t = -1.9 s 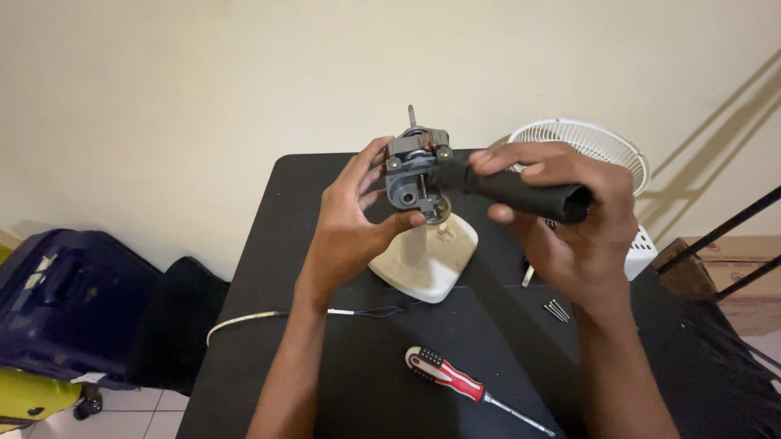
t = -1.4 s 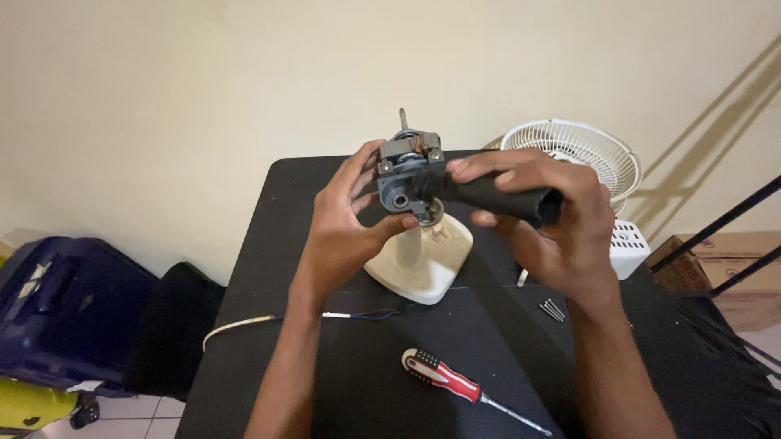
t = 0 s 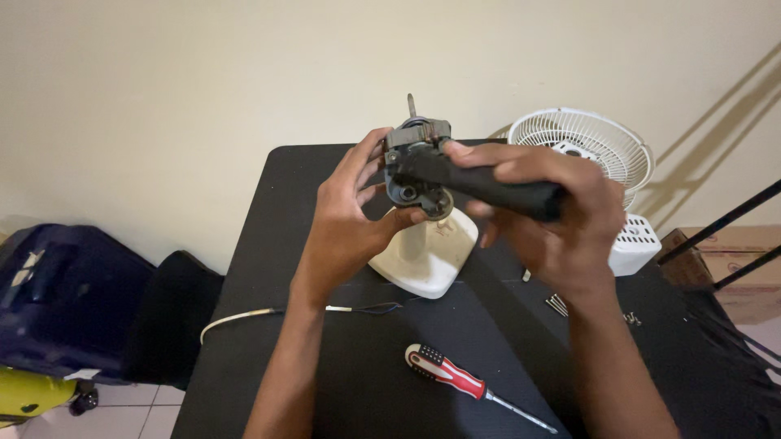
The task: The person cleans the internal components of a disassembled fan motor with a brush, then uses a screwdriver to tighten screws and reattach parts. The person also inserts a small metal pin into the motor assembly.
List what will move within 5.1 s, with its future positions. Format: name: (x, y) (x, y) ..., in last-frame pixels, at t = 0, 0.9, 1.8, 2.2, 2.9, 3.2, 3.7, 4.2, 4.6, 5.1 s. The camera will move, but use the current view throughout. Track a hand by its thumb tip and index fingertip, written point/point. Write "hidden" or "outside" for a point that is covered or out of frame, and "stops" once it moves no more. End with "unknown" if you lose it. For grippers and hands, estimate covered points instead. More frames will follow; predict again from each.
black cleaning brush: (482, 183) (478, 187) (473, 186) (475, 185) (544, 146) (551, 148) (504, 240) (497, 312) (509, 353) (509, 353)
dark gearbox cover with white pin: (528, 273) (528, 273) (528, 273) (528, 273) (528, 273) (528, 273) (528, 273) (528, 273) (528, 273) (539, 257)
left hand: (431, 217)/(390, 128) (433, 217)/(394, 133) (438, 219)/(395, 130) (434, 219)/(388, 130) (404, 209)/(389, 125) (390, 205)/(383, 128) (357, 213)/(303, 187) (485, 310)/(466, 285) (497, 315)/(480, 324) (506, 320)/(499, 293)
right hand: (475, 193)/(504, 161) (456, 198)/(488, 170) (442, 209)/(480, 174) (449, 206)/(485, 165) (556, 147)/(597, 109) (566, 128)/(595, 106) (497, 263)/(514, 242) (489, 339)/(495, 292) (520, 293)/(528, 272) (558, 266)/(536, 237)

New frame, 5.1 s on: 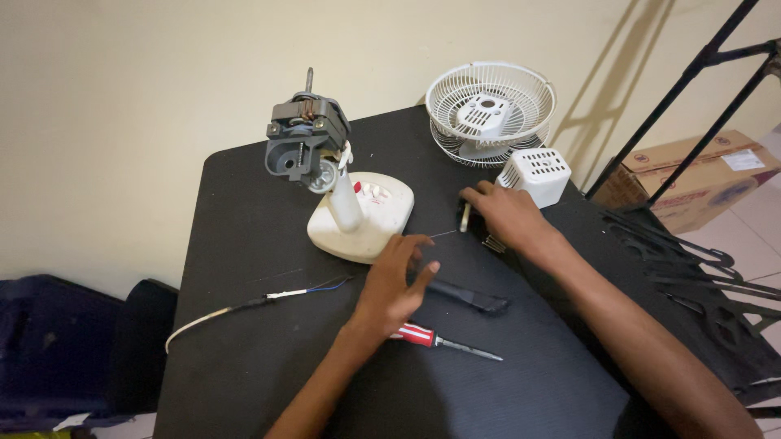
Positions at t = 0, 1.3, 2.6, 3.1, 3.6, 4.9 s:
dark gearbox cover with white pin: (470, 207) (331, 186) (269, 158) (260, 151) (262, 153) (290, 157)
left hand: (436, 267)/(428, 244) (313, 201)/(311, 162) (299, 196)/(264, 107) (290, 188)/(264, 105) (294, 184)/(261, 102) (298, 189)/(267, 137)
right hand: (486, 211)/(463, 189) (362, 219)/(340, 170) (258, 146)/(244, 123) (246, 144)/(236, 124) (243, 146)/(233, 118) (327, 162)/(321, 143)

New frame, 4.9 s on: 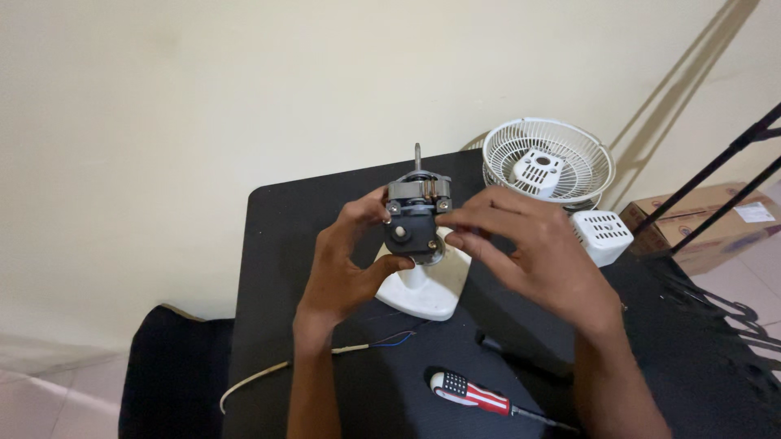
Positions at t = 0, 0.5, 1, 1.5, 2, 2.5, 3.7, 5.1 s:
dark gearbox cover with white pin: (411, 234) (409, 233) (411, 235) (410, 235) (412, 233) (417, 234) (438, 227) (443, 232)
grey metal fan motor: (417, 204) (418, 202) (420, 202) (418, 202) (418, 202) (420, 203) (430, 197) (435, 194)
left hand: (417, 266)/(389, 212) (416, 263)/(388, 211) (418, 264)/(392, 211) (418, 268)/(391, 211) (419, 264)/(382, 176) (423, 267)/(389, 182) (453, 263)/(397, 186) (457, 260)/(406, 185)
right hand: (456, 243)/(448, 223) (448, 256)/(434, 234) (451, 258)/(435, 238) (440, 258)/(431, 237) (442, 262)/(425, 240) (429, 292)/(438, 160) (459, 207)/(444, 162) (454, 240)/(433, 215)

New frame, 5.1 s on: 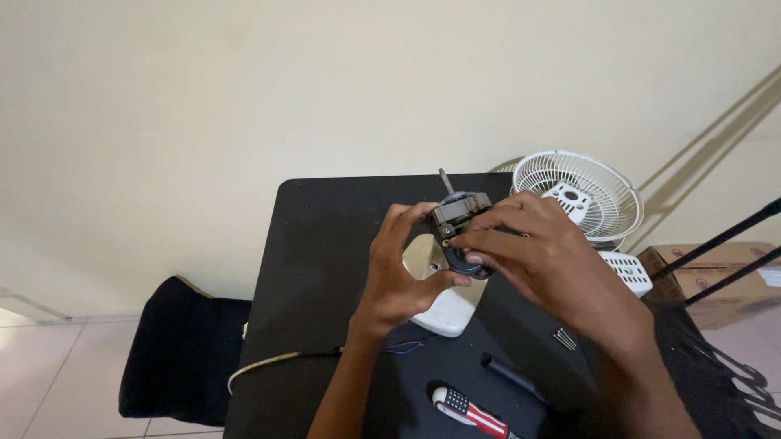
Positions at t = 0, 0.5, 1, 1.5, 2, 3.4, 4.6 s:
dark gearbox cover with white pin: (465, 256) (459, 255) (459, 250) (462, 251) (466, 258) (482, 264) (463, 252)
stars-and-stripes screwdriver: (493, 426) (493, 426) (493, 426) (493, 426) (493, 426) (515, 351) (629, 237)
grey metal fan motor: (463, 219) (461, 219) (459, 218) (461, 219) (468, 227) (487, 237) (467, 226)
left hand: (473, 284)/(436, 206) (473, 285)/(435, 208) (469, 284)/(431, 202) (463, 282)/(458, 238) (464, 287)/(457, 226) (489, 289)/(472, 240) (487, 278)/(437, 203)
right hand: (474, 265)/(458, 239) (481, 275)/(460, 244) (465, 270)/(457, 230) (486, 279)/(481, 247) (485, 376)/(492, 338) (504, 323)/(505, 295) (709, 211)/(678, 141)

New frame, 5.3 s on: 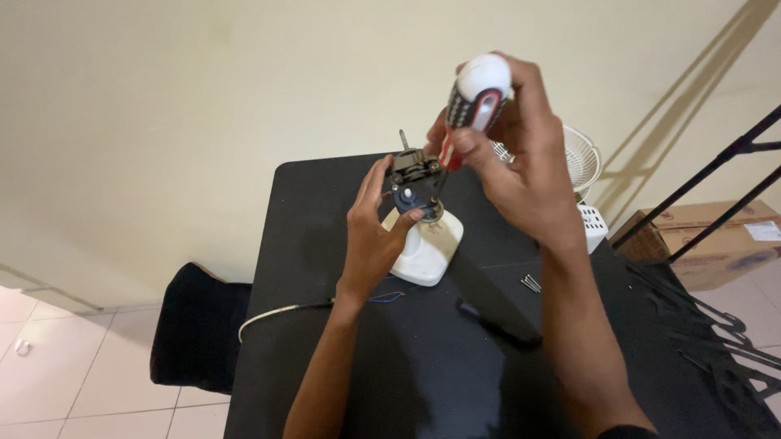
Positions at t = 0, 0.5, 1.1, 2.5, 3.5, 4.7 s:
stars-and-stripes screwdriver: (454, 146) (427, 156) (426, 158) (443, 147) stops
left hand: (429, 210)/(390, 156) (423, 215)/(410, 190) (426, 216)/(413, 197) stops
right hand: (456, 131)/(477, 74) (454, 132)/(437, 71) (448, 144)/(427, 102) (436, 157)/(464, 87) (444, 150)/(462, 92) (490, 140)/(478, 106)

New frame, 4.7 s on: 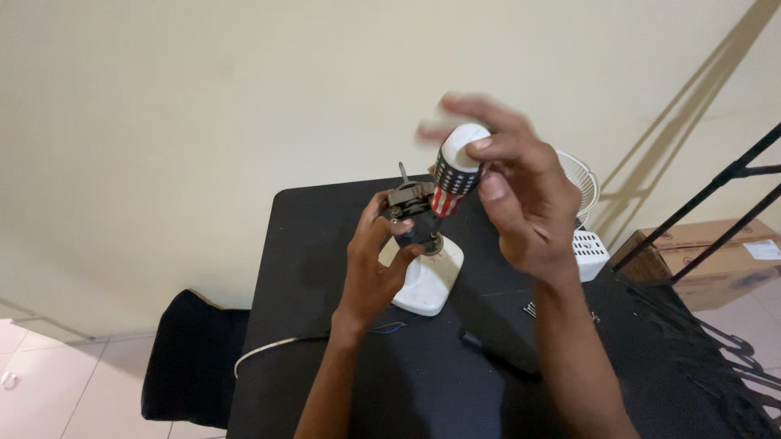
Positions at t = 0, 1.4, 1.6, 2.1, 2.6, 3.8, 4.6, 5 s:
right hand: (489, 186)/(477, 156) (433, 213)/(451, 149) (431, 190)/(458, 134) (423, 195)/(443, 147) (408, 212)/(421, 155) (492, 203)/(485, 167) (459, 184)/(476, 145) (450, 203)/(469, 159)

